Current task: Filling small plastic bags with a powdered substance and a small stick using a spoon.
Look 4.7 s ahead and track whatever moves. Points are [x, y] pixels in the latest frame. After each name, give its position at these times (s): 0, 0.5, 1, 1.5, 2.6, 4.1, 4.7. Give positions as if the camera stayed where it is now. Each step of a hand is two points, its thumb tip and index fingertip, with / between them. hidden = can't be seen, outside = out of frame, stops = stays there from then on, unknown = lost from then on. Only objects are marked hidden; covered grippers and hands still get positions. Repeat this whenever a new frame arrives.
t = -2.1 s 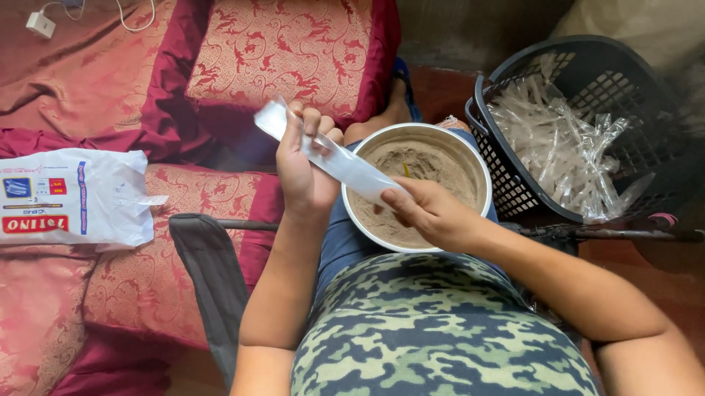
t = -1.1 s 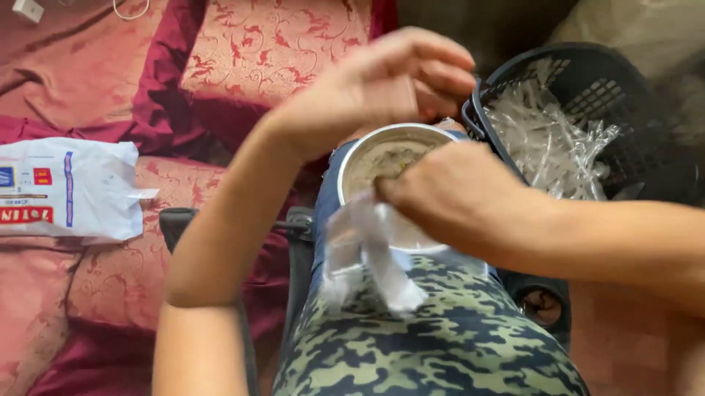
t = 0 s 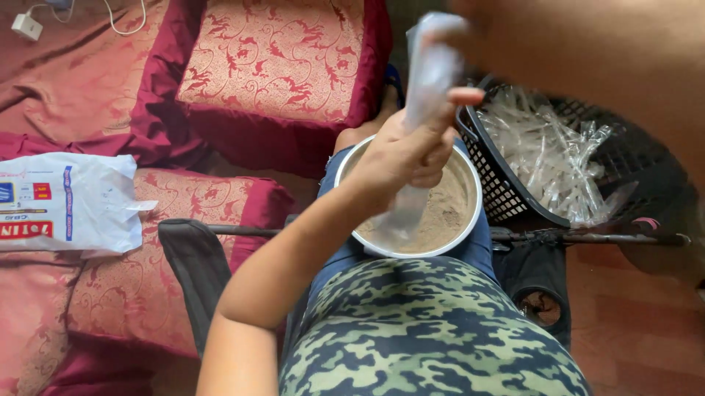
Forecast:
bundle of narrow clear plastic bags: [424, 116] [388, 126] [397, 135] [381, 136] [415, 151] hidden [313, 143]
left hand: [454, 117]/[453, 128] [412, 123]/[425, 146] [422, 137]/[437, 155] [415, 129]/[425, 140] [448, 154]/[456, 156] [361, 200]/[353, 122] [320, 115]/[341, 125]
right hand: [461, 79]/[472, 66] [462, 95]/[473, 103] [423, 94]/[426, 91] [425, 124]/[427, 61] [429, 89]/[434, 79] [346, 184]/[353, 191] [324, 212]/[333, 192]

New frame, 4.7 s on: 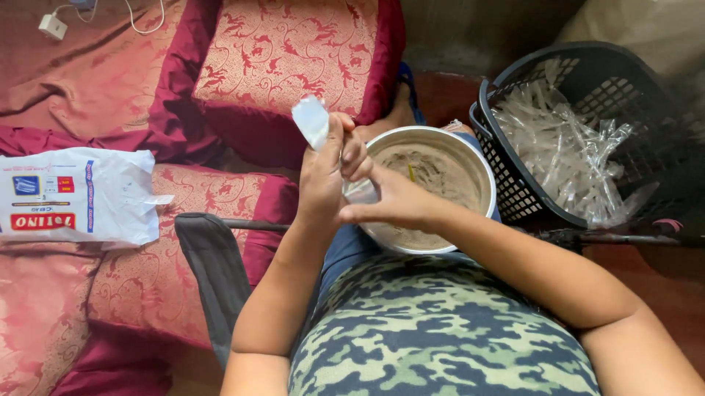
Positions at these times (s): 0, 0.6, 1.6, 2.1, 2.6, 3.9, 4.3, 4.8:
bundle of narrow clear plastic bags: [325, 143] [330, 156] [354, 164] [316, 200] [341, 179] [343, 192] [347, 194] [357, 191]
small yellow spoon: [412, 174] [412, 174] [412, 174] [412, 174] [412, 174] [412, 182] [412, 189] [434, 130]
narrow clear plastic bag: hidden hidden hidden [351, 176] [368, 146] [368, 153] [371, 159] [388, 162]
left hand: [332, 115]/[353, 126] [352, 152]/[355, 164] [380, 167]/[380, 178] [278, 136]/[290, 140] [363, 178]/[366, 160] [364, 173]/[362, 166] [369, 177]/[365, 169] [374, 175]/[374, 168]
right hand: [335, 212]/[344, 192] [346, 201]/[348, 166] [362, 154]/[369, 153] [419, 188]/[433, 177] [385, 147]/[392, 146] [409, 174]/[404, 163] [412, 165]/[411, 162] [451, 107]/[452, 99]

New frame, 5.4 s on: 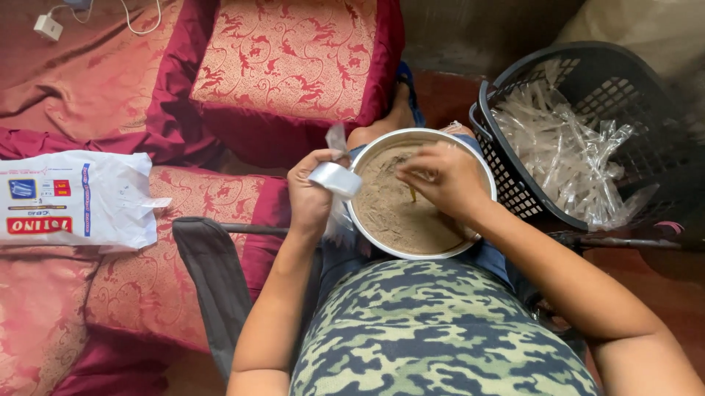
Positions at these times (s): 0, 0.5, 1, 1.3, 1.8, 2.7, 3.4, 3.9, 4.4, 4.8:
bundle of narrow clear plastic bags: [335, 181] [347, 188] [342, 201] [324, 173] [346, 203] [348, 203] [311, 163] [336, 161] [306, 155] [323, 164]
narrow clear plastic bag: [337, 146] [361, 150] [384, 106] [346, 143] [371, 170] [376, 158] [585, 65] hidden hidden hidden
narrow clear plastic bag: hidden hidden hidden hidden hidden hidden hidden [365, 147] [346, 208] [371, 151]
left hand: [355, 171]/[345, 156] [369, 171]/[350, 130] [363, 173]/[363, 169] [325, 135]/[333, 114] [368, 188]/[368, 164] [370, 183]/[357, 169] [320, 144]/[335, 145] [371, 162]/[366, 169] [327, 136]/[350, 159] [369, 170]/[366, 164]
right hand: [398, 174]/[397, 170] [355, 133]/[361, 126] [400, 56]/[405, 67] [354, 170]/[354, 167] [360, 157]/[351, 156] [388, 153]/[385, 132] [647, 17]/[651, 33] [374, 162]/[381, 142] [366, 220]/[368, 216] [390, 145]/[392, 147]

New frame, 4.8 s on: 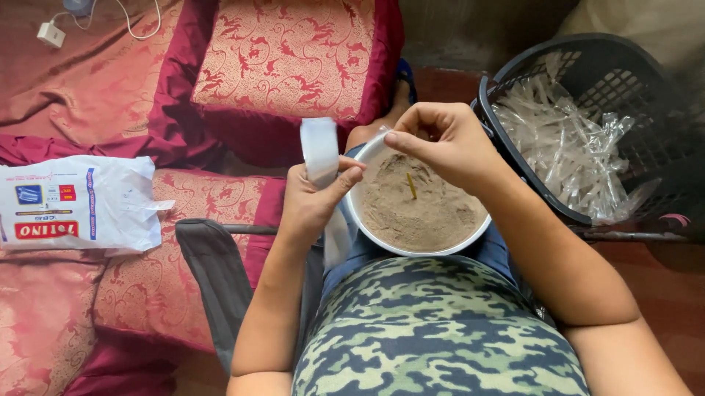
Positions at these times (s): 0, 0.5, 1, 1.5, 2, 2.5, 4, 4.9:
bundle of narrow clear plastic bags: [322, 165] [326, 162] [314, 163] [314, 163] [321, 162] [323, 155] [338, 163] [339, 167]
small yellow spoon: [411, 186] [411, 186] [411, 186] [409, 161] [419, 114] [413, 113] [407, 168] [407, 168]
narrow clear plastic bag: [369, 151] [373, 152] [370, 152] [363, 155] [371, 148] [365, 136] [388, 117] [378, 170]
left hand: [368, 170]/[365, 164] [361, 158]/[362, 169] [363, 165]/[357, 165] [357, 162]/[350, 160] [356, 164]/[351, 165] [365, 157]/[356, 153] [379, 175]/[382, 172] [380, 180]/[370, 167]
right hand: [388, 144]/[390, 147] [388, 138]/[392, 152] [397, 148]/[386, 131] [410, 141]/[413, 137] [433, 92]/[433, 94] [421, 104]/[424, 98] [399, 72]/[403, 80] [372, 161]/[365, 158]

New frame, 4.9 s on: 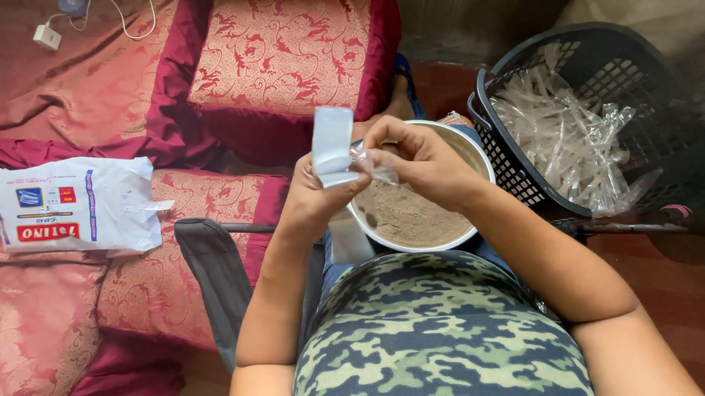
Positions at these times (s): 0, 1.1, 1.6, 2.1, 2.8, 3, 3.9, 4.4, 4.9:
bundle of narrow clear plastic bags: [334, 163] [280, 175] [307, 166] [304, 159] [329, 164] [311, 167] [327, 163] [312, 166] [316, 167]
narrow clear plastic bag: [372, 165] [568, 78] hidden hidden hidden hidden hidden hidden hidden
narrow clear plastic bag: hidden hidden hidden hidden [356, 148] [348, 200] [360, 161] [361, 149] [359, 148]
left hand: [375, 175]/[365, 162] [293, 145]/[299, 141] [328, 146]/[333, 139] [303, 142]/[325, 154] [374, 165]/[361, 170] [327, 147]/[344, 162] [359, 171]/[357, 171] [359, 162]/[351, 161] [357, 159]/[351, 156]
right hand: [366, 156]/[359, 153] [631, 19]/[639, 30] unknown

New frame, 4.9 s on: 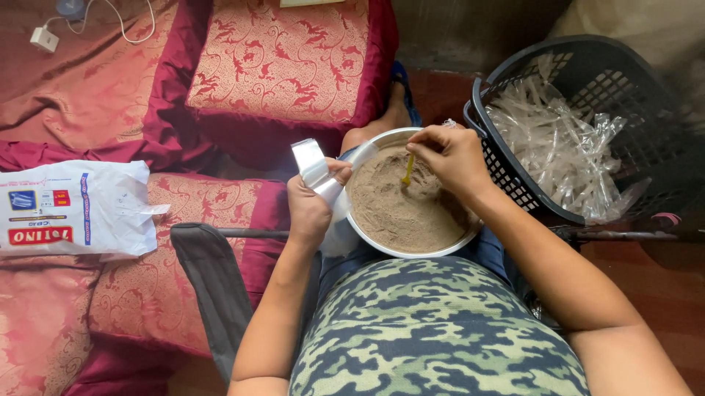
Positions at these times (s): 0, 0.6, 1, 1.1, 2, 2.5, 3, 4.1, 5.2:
bundle of narrow clear plastic bags: [316, 174] [335, 168] [340, 169] [340, 167] [334, 172] [341, 186] [334, 190] [309, 154] [332, 165]
small yellow spoon: [409, 168] [430, 118] [411, 132] [396, 138] [409, 180] stops
narrow clear plastic bag: [359, 156] [378, 156] [379, 159] [374, 157] [378, 145] [380, 154] [384, 131] [349, 167] hidden
left hand: [358, 166]/[352, 164] [372, 169]/[367, 165] [381, 165]/[372, 161] [384, 165]/[373, 159] [382, 178]/[367, 158] [380, 185]/[384, 176] [362, 187]/[371, 183] [357, 153]/[341, 137] [368, 157]/[363, 161]
right hand: [409, 149]/[406, 144] [443, 88]/[446, 90] [421, 102]/[425, 97] [414, 117]/[415, 113] [381, 119]/[385, 116] [372, 114]/[382, 110] [409, 74]/[412, 96] [356, 180]/[353, 178] [405, 139]/[418, 114]

